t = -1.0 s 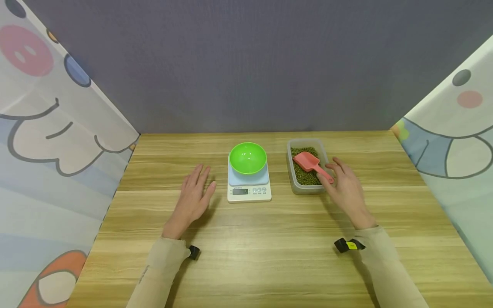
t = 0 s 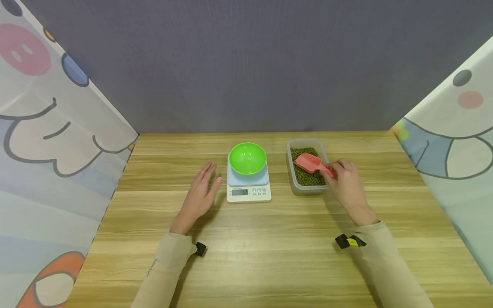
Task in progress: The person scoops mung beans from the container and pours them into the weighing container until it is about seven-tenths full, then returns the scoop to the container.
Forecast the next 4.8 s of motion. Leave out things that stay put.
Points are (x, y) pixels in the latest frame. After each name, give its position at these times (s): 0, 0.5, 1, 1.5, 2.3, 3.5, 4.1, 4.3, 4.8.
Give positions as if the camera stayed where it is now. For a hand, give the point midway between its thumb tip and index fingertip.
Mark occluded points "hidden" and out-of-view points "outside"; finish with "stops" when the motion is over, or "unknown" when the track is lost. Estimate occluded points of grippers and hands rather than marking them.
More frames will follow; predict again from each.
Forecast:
pink plastic scoop: (313, 164) (319, 169) (324, 170) (323, 171) (317, 170) (318, 169) (319, 168) stops
right hand: (328, 171) (335, 173) (340, 171) (336, 173) (326, 173) (331, 177) (333, 176) (333, 177) (334, 172)

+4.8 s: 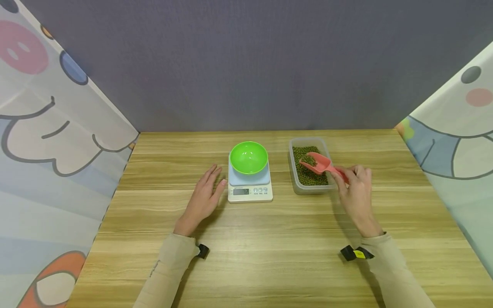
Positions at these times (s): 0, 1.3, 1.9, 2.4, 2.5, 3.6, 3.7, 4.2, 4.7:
pink plastic scoop: (321, 164) (297, 152) (278, 152) (276, 152) (276, 152) (273, 153) (273, 153) (273, 154) (279, 156)
right hand: (337, 172) (312, 158) (293, 156) (289, 154) (288, 155) (284, 157) (284, 157) (285, 158) (293, 159)

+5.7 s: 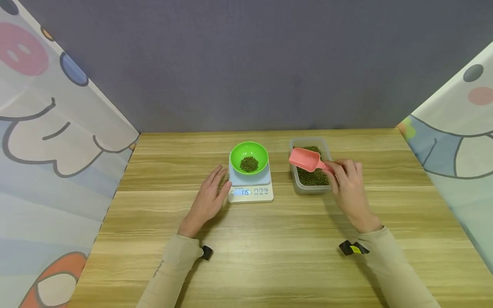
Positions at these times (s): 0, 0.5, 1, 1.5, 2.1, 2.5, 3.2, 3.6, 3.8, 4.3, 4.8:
pink plastic scoop: (310, 161) (320, 165) (324, 170) (325, 173) (320, 171) (316, 168) (315, 166) (315, 165) (316, 165) (318, 166) (320, 166)
right hand: (327, 168) (337, 171) (341, 175) (341, 178) (332, 174) (327, 173) (324, 171) (324, 171) (325, 171) (330, 173) (333, 174)

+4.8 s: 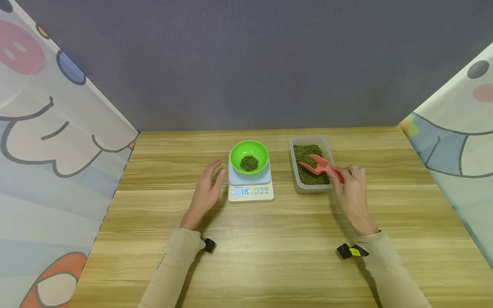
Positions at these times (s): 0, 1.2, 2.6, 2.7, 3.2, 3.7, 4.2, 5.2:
pink plastic scoop: (321, 165) (324, 158) (281, 151) (279, 151) (274, 152) stops
right hand: (334, 173) (339, 168) (297, 157) (293, 156) (284, 156) (283, 156) stops

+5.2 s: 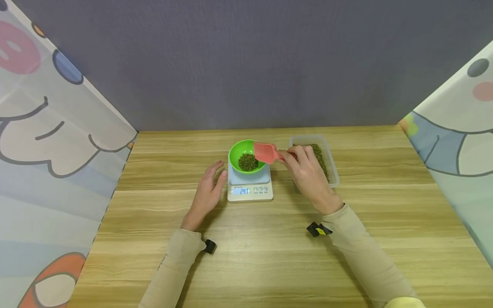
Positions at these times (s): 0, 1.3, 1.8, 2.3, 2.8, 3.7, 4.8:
pink plastic scoop: (270, 153) (295, 155) (311, 155) (320, 162) (321, 166) (317, 167) (313, 163)
right hand: (279, 158) (311, 161) (330, 162) (338, 168) (336, 172) (328, 172) (321, 168)

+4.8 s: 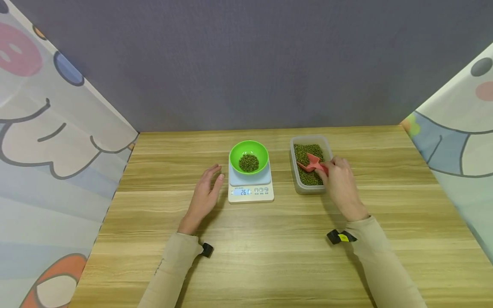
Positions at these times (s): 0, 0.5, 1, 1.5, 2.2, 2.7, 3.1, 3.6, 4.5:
pink plastic scoop: (314, 163) (314, 163) (315, 163) (318, 162) (321, 161) (322, 160) (318, 156) (304, 151) (275, 152)
right hand: (322, 169) (324, 169) (326, 170) (329, 171) (333, 171) (334, 169) (333, 164) (318, 159) (286, 156)

